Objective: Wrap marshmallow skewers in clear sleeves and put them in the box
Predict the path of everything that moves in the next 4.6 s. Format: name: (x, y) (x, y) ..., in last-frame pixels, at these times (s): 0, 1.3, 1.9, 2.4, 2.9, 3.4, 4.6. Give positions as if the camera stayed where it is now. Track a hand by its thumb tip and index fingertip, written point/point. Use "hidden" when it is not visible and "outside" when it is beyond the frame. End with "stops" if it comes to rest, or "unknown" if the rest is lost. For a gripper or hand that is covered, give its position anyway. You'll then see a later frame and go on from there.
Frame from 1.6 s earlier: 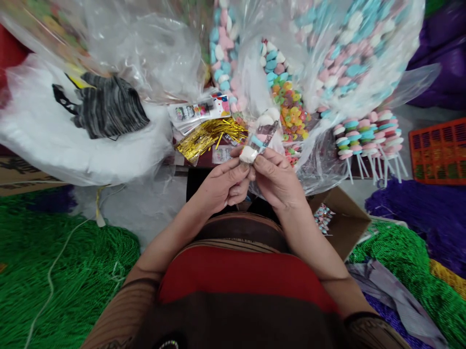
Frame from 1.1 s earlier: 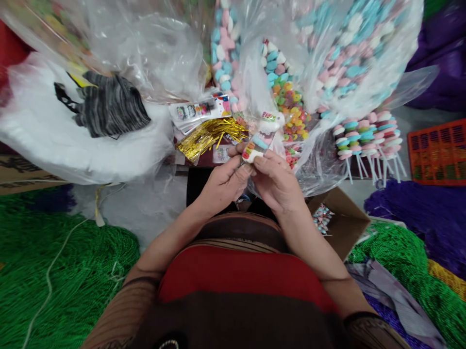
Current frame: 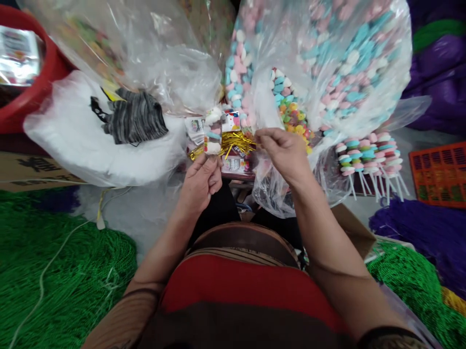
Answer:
wrapped marshmallow skewer: (213, 134) (221, 138) (223, 138) (236, 137) (239, 137) (258, 151) (256, 141)
gold twist tie: hidden (244, 132) (249, 133) (240, 158) (238, 159) (247, 171) (247, 163)
left hand: (219, 150)/(215, 161) (225, 159)/(228, 165) (228, 155)/(228, 164) (242, 162)/(236, 165) (239, 152)/(233, 166) (250, 166)/(246, 187) (248, 160)/(244, 176)
right hand: (259, 134)/(252, 134) (242, 134)/(245, 140) (250, 136)/(255, 143) (242, 160)/(246, 164) (243, 161)/(240, 163) (245, 167)/(246, 167) (252, 161)/(250, 169)

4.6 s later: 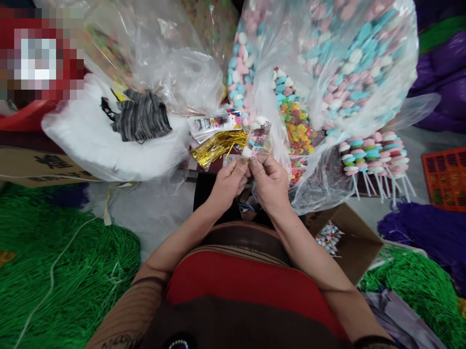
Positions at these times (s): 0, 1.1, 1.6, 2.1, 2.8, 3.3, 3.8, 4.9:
wrapped marshmallow skewer: (256, 139) (261, 160) (282, 170) (374, 240) hidden hidden hidden hidden
clear printed sleeve: (238, 164) (238, 164) (238, 164) (238, 164) (241, 162) (243, 161) (275, 162) (289, 180)
gold twist tie: (247, 160) (262, 168) hidden hidden hidden hidden hidden hidden
left hand: (248, 157)/(244, 174) (248, 144)/(268, 177) (293, 187)/(267, 213) (297, 201)/(293, 204) (245, 164)/(244, 153) (241, 149)/(237, 158) (259, 168)/(254, 168) (288, 175)/(263, 184)
right hand: (251, 158)/(250, 167) (273, 168)/(263, 170) (290, 177)/(279, 178) (379, 235)/(373, 235) (370, 185)/(361, 179) (340, 179)/(330, 174) (285, 159)/(277, 156) (301, 172)/(294, 177)

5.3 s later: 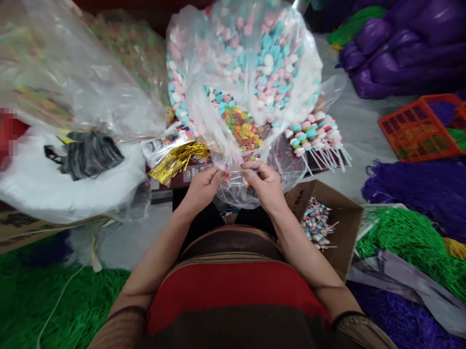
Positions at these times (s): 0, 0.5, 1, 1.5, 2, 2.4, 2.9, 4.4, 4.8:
pastel marshmallow skewer: hidden (338, 120) (324, 121) (339, 114) (273, 167) (266, 176) (271, 176) (269, 181) (265, 184)
clear printed sleeve: (232, 176) (243, 180) (234, 172) (222, 166) (217, 173) (221, 179) (223, 176) (228, 180) (228, 183)
left hand: (227, 170)/(219, 185) (235, 176)/(222, 191) (222, 166)/(220, 178) (213, 162)/(215, 174) (206, 168)/(214, 180) (212, 172)/(211, 186) (213, 171)/(206, 185) (217, 174)/(211, 189) (223, 175)/(211, 188)
right hand: (243, 169)/(244, 177) (252, 166)/(261, 187) (336, 141)/(334, 146) (352, 138)/(344, 140) (301, 175)/(295, 173) (301, 181)/(295, 177) (306, 181)/(301, 179) (298, 184)/(297, 182) (297, 189)/(292, 190)

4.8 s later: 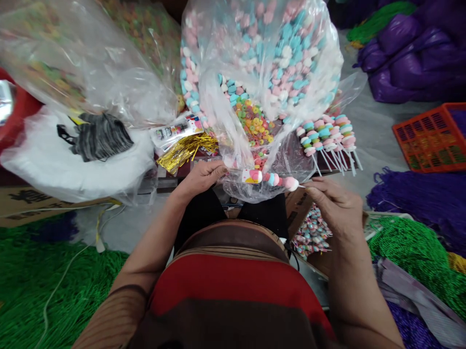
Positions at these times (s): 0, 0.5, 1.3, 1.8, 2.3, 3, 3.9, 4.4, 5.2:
pastel marshmallow skewer: (273, 179) (257, 180) (248, 154) (237, 157) (233, 154) (239, 148) (237, 154) (250, 155) (283, 167)
clear printed sleeve: (237, 175) (238, 175) (229, 134) (221, 141) (227, 145) (237, 145) (237, 154) (250, 155) (283, 167)
left hand: (231, 167)/(217, 180) (236, 168)/(221, 179) (253, 153)/(247, 159) (235, 131)/(240, 136) (250, 145)/(244, 152) (259, 168)/(256, 172) (248, 148)/(253, 145) (269, 180)/(267, 186) (273, 184)/(266, 195)
right hand: (305, 187)/(300, 188) (287, 188)/(284, 188) (265, 181)/(262, 178) (258, 182)/(253, 182) (252, 184)/(248, 184) (258, 178)/(251, 185) (257, 185)/(249, 173) (292, 173)/(283, 162) (280, 167)/(281, 166)

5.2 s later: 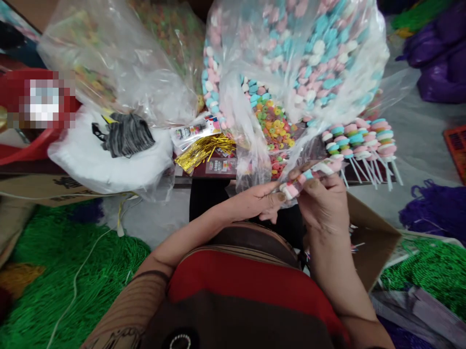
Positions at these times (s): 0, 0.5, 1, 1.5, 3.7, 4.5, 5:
pastel marshmallow skewer: (307, 177) (210, 133) (193, 133) (195, 132) (324, 145) (363, 155) (361, 160)
clear printed sleeve: (307, 177) (210, 133) (193, 133) (195, 132) (324, 145) (363, 155) (361, 160)
gold twist tie: hidden hidden hidden (231, 130) (299, 165) (324, 174) (330, 180)
left hand: (295, 195)/(284, 205) (207, 148)/(211, 161) (193, 143)/(201, 157) (195, 143)/(202, 156) (324, 172)/(293, 178) (372, 198)/(321, 194) unknown
right hand: (305, 178)/(304, 175) (227, 134)/(221, 142) (223, 137)/(222, 140) (235, 127)/(233, 130) (295, 164)/(298, 170) (326, 169)/(321, 180) (342, 171)/(321, 186)

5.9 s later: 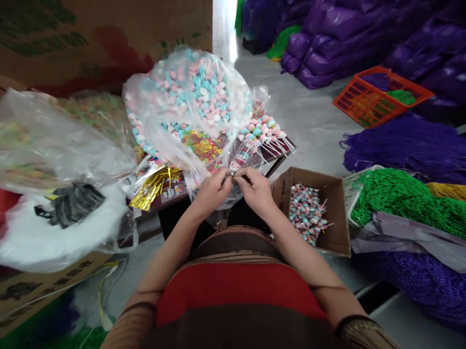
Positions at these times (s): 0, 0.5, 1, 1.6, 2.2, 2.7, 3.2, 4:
pastel marshmallow skewer: (242, 157) (218, 164) (215, 172) (226, 190) (201, 177) (200, 185) (208, 182) hidden
clear printed sleeve: (242, 157) (218, 164) (215, 172) (226, 190) (201, 177) (200, 185) (208, 182) hidden
gold twist tie: (232, 174) (214, 182) (212, 182) hidden hidden hidden hidden hidden
left hand: (230, 179)/(230, 182) (213, 187)/(210, 190) (212, 185)/(215, 189) (208, 182)/(217, 176) (182, 171)/(223, 187) (190, 177)/(213, 205) (207, 198)/(216, 200) (207, 193)/(216, 192)
right hand: (234, 177)/(235, 182) (216, 180)/(217, 184) (212, 180)/(219, 183) (206, 189)/(214, 187) (208, 175)/(206, 181) (208, 188)/(204, 193) (208, 183)/(211, 184) unknown

